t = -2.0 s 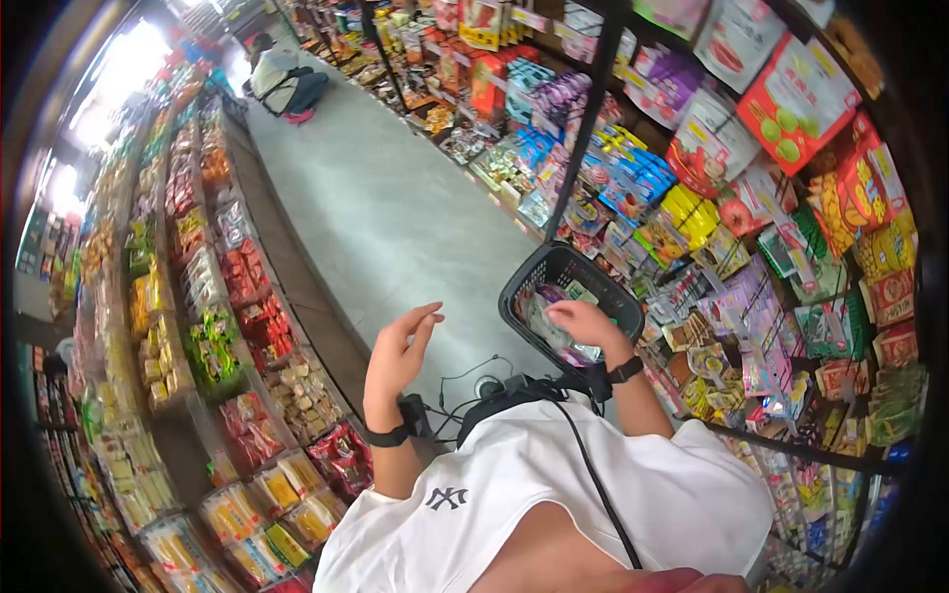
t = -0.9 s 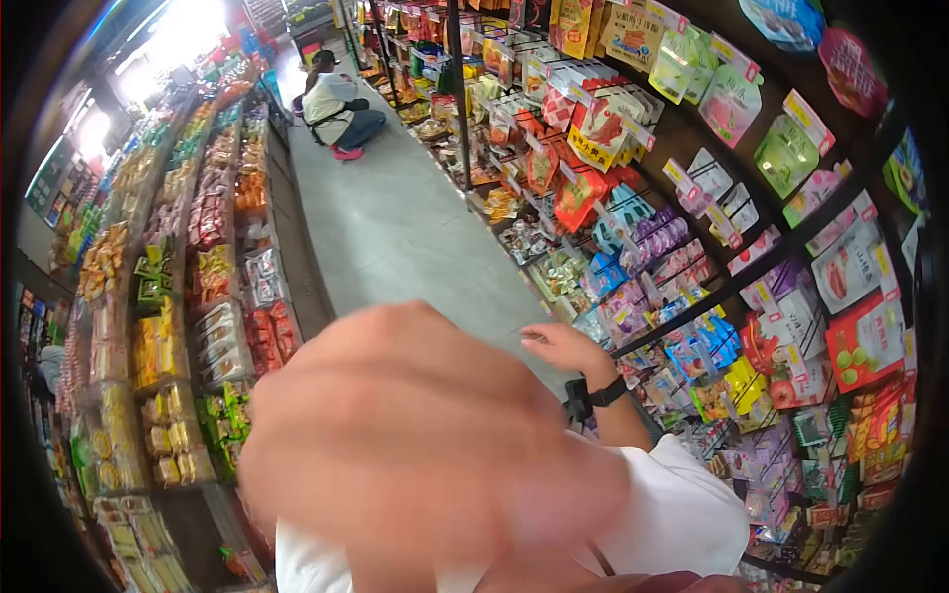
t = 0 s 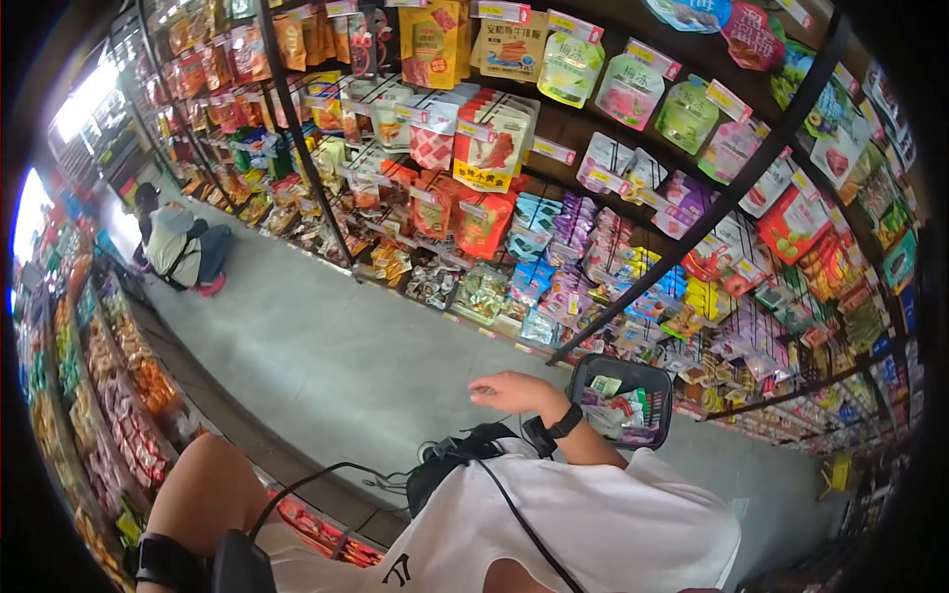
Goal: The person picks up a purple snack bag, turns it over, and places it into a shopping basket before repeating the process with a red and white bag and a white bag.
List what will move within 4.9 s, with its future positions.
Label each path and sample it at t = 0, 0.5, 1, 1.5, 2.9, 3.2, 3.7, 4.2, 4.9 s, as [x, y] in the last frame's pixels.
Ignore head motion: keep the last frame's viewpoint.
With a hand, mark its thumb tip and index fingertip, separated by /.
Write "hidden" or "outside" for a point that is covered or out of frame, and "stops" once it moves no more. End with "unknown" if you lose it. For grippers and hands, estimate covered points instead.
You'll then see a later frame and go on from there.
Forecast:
cream, red and yellow fish snack bag: [488, 151] [488, 151] [488, 151] [489, 146] [498, 270] [573, 365] [589, 482] [702, 463] [742, 504]
left hand: outside/[421, 525] [318, 344]/[366, 256] [364, 137]/[384, 155] [371, 160]/[377, 168] [452, 293]/[482, 282] [538, 368]/[542, 368] [571, 490]/[598, 505] [661, 442]/[679, 430] [721, 485]/[725, 476]
right hand: [472, 402]/[471, 390] [477, 366]/[476, 357] [497, 225]/[500, 214] [503, 163]/[518, 161] [540, 311]/[539, 315] [552, 433]/[596, 451] [571, 505]/[572, 497] [694, 496]/[692, 489] [736, 525]/[733, 519]

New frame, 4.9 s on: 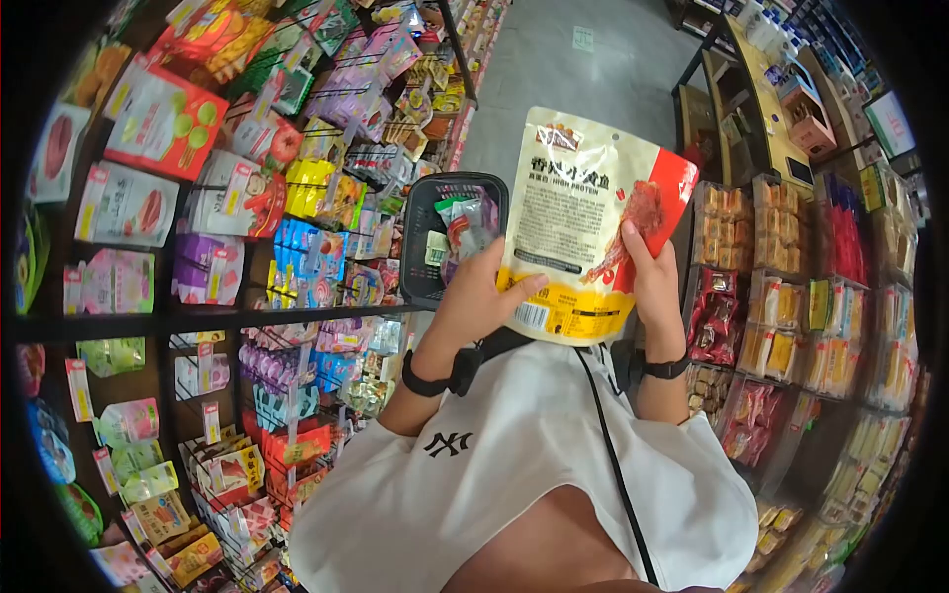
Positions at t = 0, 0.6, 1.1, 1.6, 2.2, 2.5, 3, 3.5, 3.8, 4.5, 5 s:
cream, red and yellow fish snack bag: [589, 227] [650, 73] outside outside [463, 37] [449, 75] [446, 138] [429, 148] [430, 158] [469, 221] [476, 233]
left hand: [542, 277]/[530, 247] [618, 120]/[604, 104] [534, 36]/[521, 28] [477, 10]/[462, 9] [453, 38]/[445, 48] [437, 67]/[432, 75] [430, 120]/[425, 130] [412, 128]/[407, 134] [412, 138]/[404, 141] [472, 219]/[469, 221] [501, 210]/[501, 212]
right hand: [629, 223]/[615, 212] [670, 93]/[656, 90] [568, 9]/[560, 11] outside [461, 11]/[457, 19] [439, 44]/[436, 53] [425, 86]/[421, 96] [404, 91]/[400, 99] [402, 101]/[398, 110] [450, 195]/[450, 202] [491, 173]/[489, 178]

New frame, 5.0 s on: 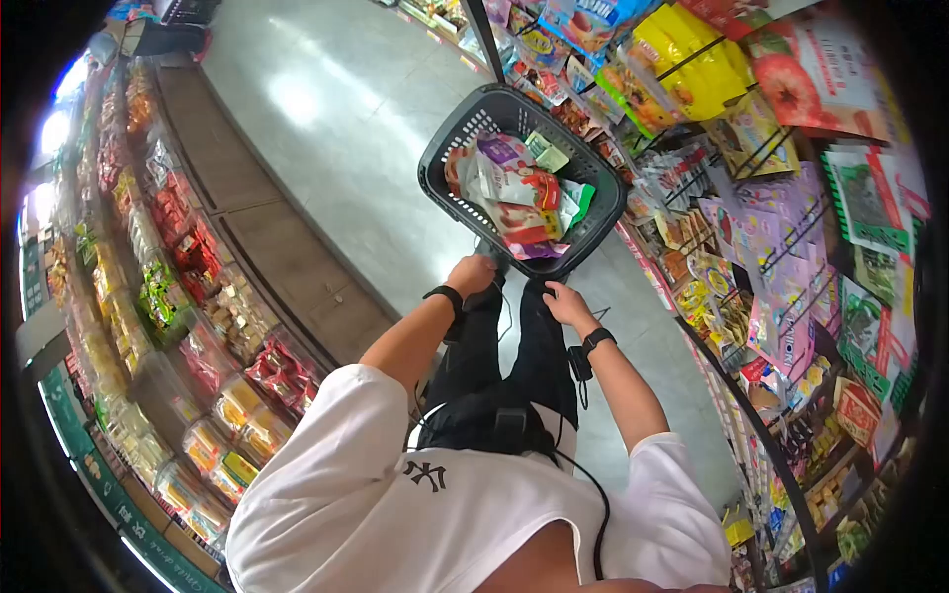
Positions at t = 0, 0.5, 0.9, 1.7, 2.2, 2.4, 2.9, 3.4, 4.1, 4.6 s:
left hand: [491, 271]/[494, 266] [370, 256]/[383, 238] [174, 381]/[178, 364] [101, 224]/[106, 207] [111, 134]/[120, 123] [106, 111]/[114, 102] [129, 23]/[139, 15] unknown
right hand: [543, 293]/[546, 282] [571, 260]/[566, 253] [337, 271]/[344, 260] [195, 127]/[205, 122] [163, 58]/[171, 58] [160, 34]/[165, 33] outside unknown

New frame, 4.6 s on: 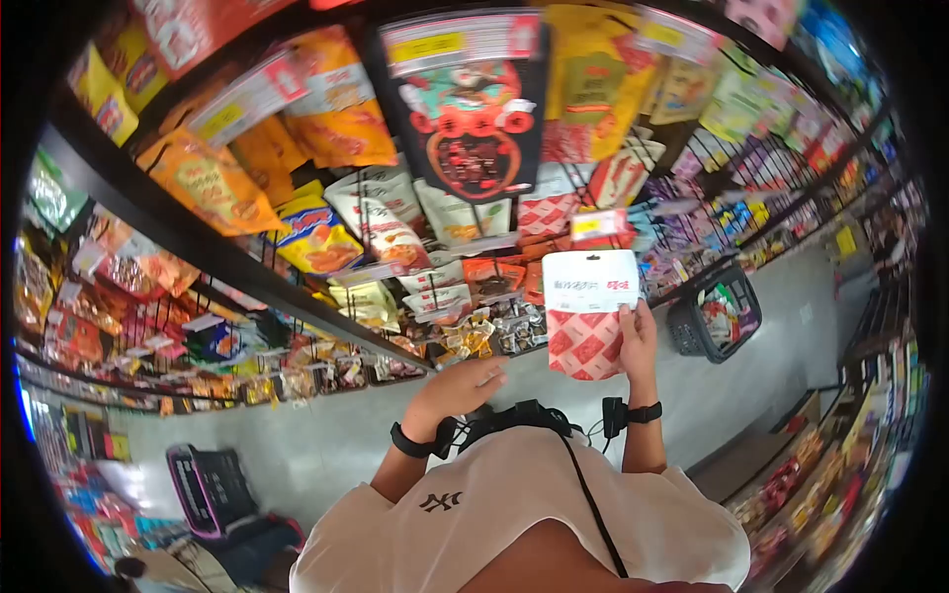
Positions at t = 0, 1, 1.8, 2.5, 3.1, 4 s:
red and white checkered snack bag: [590, 313] [751, 472] [805, 427] [835, 415] [854, 409] [859, 338]
left hand: [502, 382]/[504, 360] [749, 492]/[731, 489] [800, 432]/[801, 409] [836, 412]/[836, 405] [858, 398]/[856, 395] [869, 329]/[865, 325]
right hand: [623, 307]/[619, 302] [737, 516]/[762, 493] [801, 443]/[805, 431] [840, 433]/[837, 430] [861, 421]/[858, 419] [867, 346]/[866, 346]

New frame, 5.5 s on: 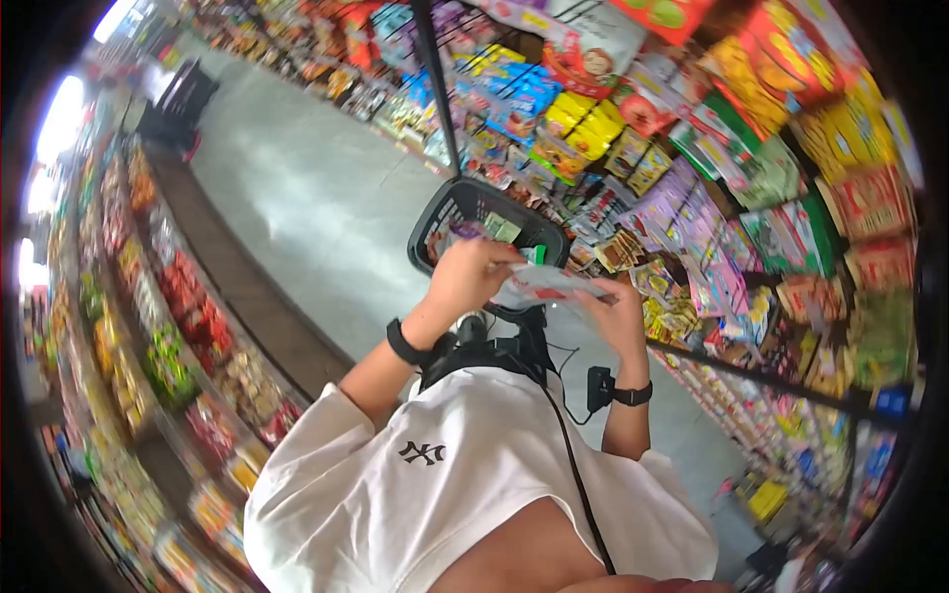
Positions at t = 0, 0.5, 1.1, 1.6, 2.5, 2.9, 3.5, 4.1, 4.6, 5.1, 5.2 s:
red and white checkered snack bag: [553, 283] [509, 264] [518, 283] stops
left hand: [507, 273]/[520, 261] [493, 271]/[495, 268] [425, 329]/[428, 327] [267, 393]/[270, 384] [198, 246]/[205, 242] [167, 211]/[172, 207] [178, 118]/[185, 109] [218, 35]/[224, 31] [224, 13]/[230, 12] [230, 12]/[235, 12] [233, 9]/[241, 6]
right hand: [578, 295]/[582, 287] [530, 261]/[528, 258] [553, 286]/[551, 284] [453, 277]/[454, 278] [286, 166]/[287, 168] [225, 137]/[226, 141] [241, 70]/[243, 72] [260, 5]/[264, 2] outside outside outside

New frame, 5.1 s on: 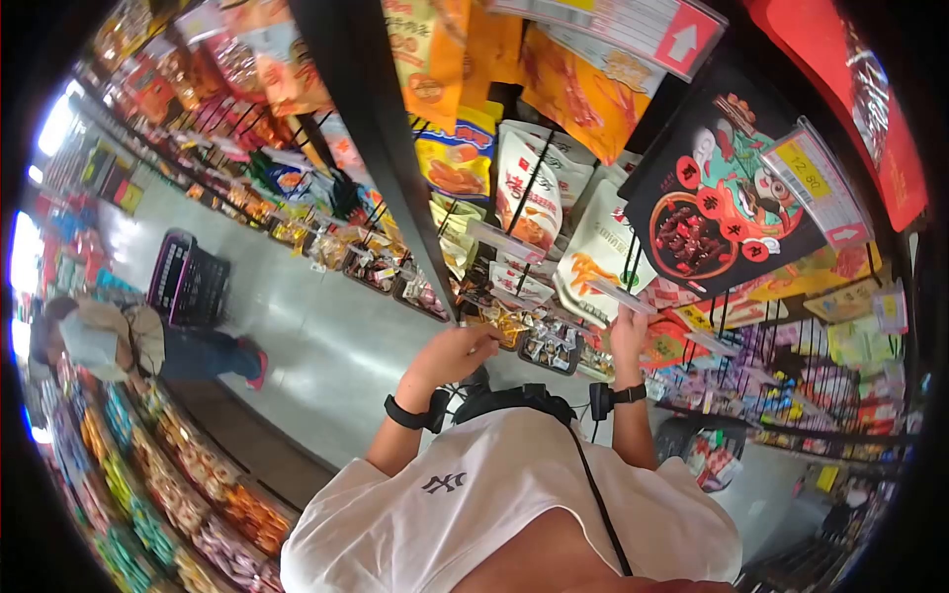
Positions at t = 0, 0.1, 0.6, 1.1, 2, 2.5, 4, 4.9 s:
white chicken snack bag with green badge: [605, 258] [600, 276] [606, 382] [667, 534] outside outside [778, 580] [802, 514]
left hand: [496, 347]/[499, 337] [509, 343]/[510, 321] [566, 402]/[561, 361] [638, 545]/[656, 510] outside/[724, 591] outside/[732, 587] [772, 569]/[782, 558] [796, 508]/[796, 505]
right hand: [623, 298]/[624, 289] [631, 312]/[630, 305] [622, 410]/[623, 402] [649, 545]/[653, 529] outside outside [759, 585]/[763, 579] [798, 513]/[797, 508]

